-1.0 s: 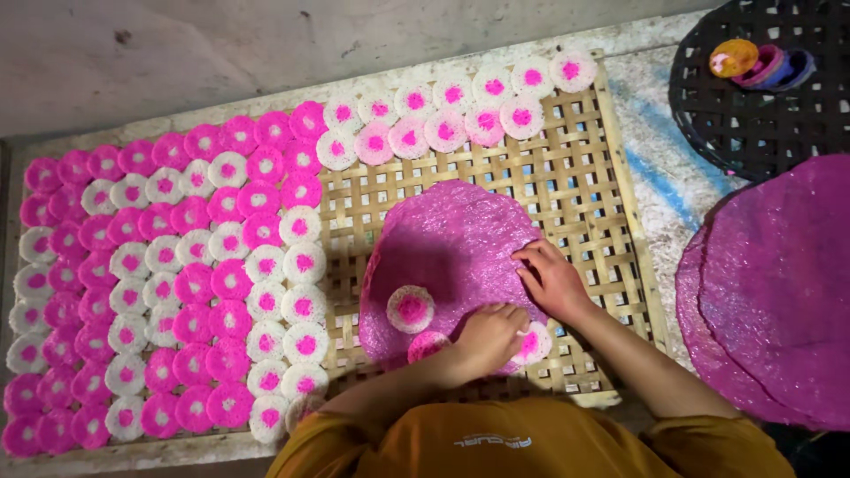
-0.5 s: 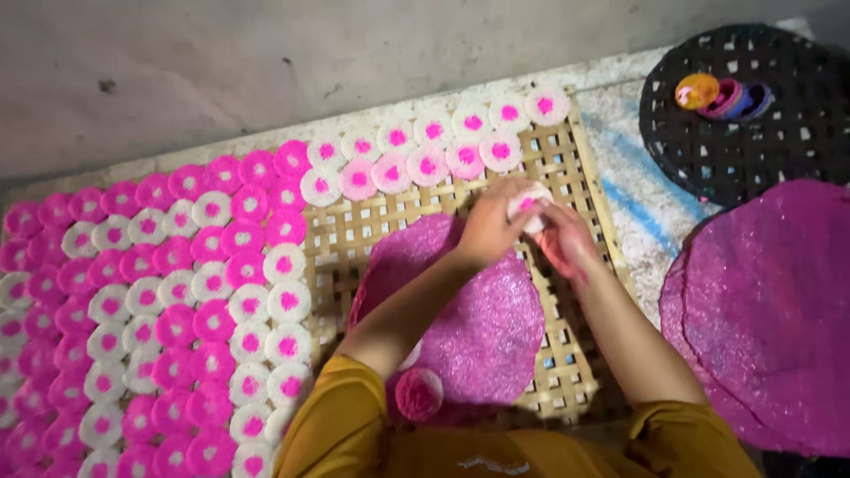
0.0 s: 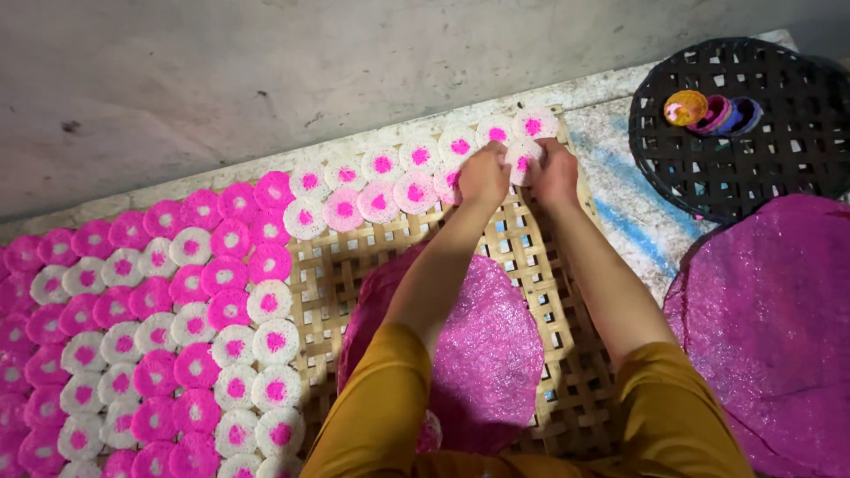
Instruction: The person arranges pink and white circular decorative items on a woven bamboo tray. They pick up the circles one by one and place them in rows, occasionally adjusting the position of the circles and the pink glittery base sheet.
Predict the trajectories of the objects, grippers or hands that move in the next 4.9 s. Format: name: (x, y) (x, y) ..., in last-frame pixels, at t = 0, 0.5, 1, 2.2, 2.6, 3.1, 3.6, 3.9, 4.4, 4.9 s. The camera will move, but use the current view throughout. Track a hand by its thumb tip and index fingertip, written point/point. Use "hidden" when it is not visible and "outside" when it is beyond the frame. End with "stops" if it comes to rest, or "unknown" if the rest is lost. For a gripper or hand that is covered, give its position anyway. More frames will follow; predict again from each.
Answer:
white disc with pink center: (378, 404) (376, 406) (374, 444) (571, 147) (538, 154) stops
mostly pink disc with white edge: (429, 432) (429, 432) (429, 432) (429, 432) (429, 432) (372, 450) (267, 281) (281, 253) (252, 249) (252, 249)
pink glittery round sheet: (452, 345) (452, 345) (452, 345) (452, 345) (452, 345) (452, 345) (452, 345) (452, 345) (445, 334) (541, 249)
left hand: (509, 166)/(504, 152) (369, 383)/(368, 346) (383, 412)/(375, 409) (508, 196)/(506, 180) (395, 400)/(389, 365) (354, 447)/(352, 423) (265, 280)/(254, 264) (273, 254)/(266, 245) (239, 304)/(220, 288) (290, 375)/(275, 352)
right hand: (529, 161)/(538, 142) (448, 345)/(442, 332) (439, 363)/(434, 358) (582, 144)/(585, 118) (434, 354)/(425, 333) (382, 397)/(371, 381) (277, 273)/(272, 263) (294, 247)/(295, 230) (408, 249)/(421, 224) (628, 297)/(640, 301)

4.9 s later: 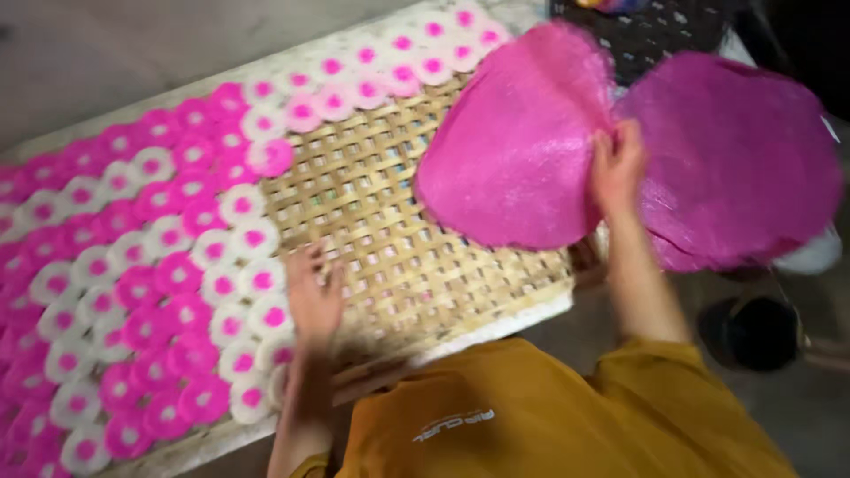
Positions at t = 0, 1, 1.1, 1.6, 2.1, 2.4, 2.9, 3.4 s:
left hand: (338, 265)/(321, 247) outside outside outside outside outside outside outside
right hand: (600, 137)/(610, 138) (308, 328)/(299, 297) outside outside outside outside outside outside

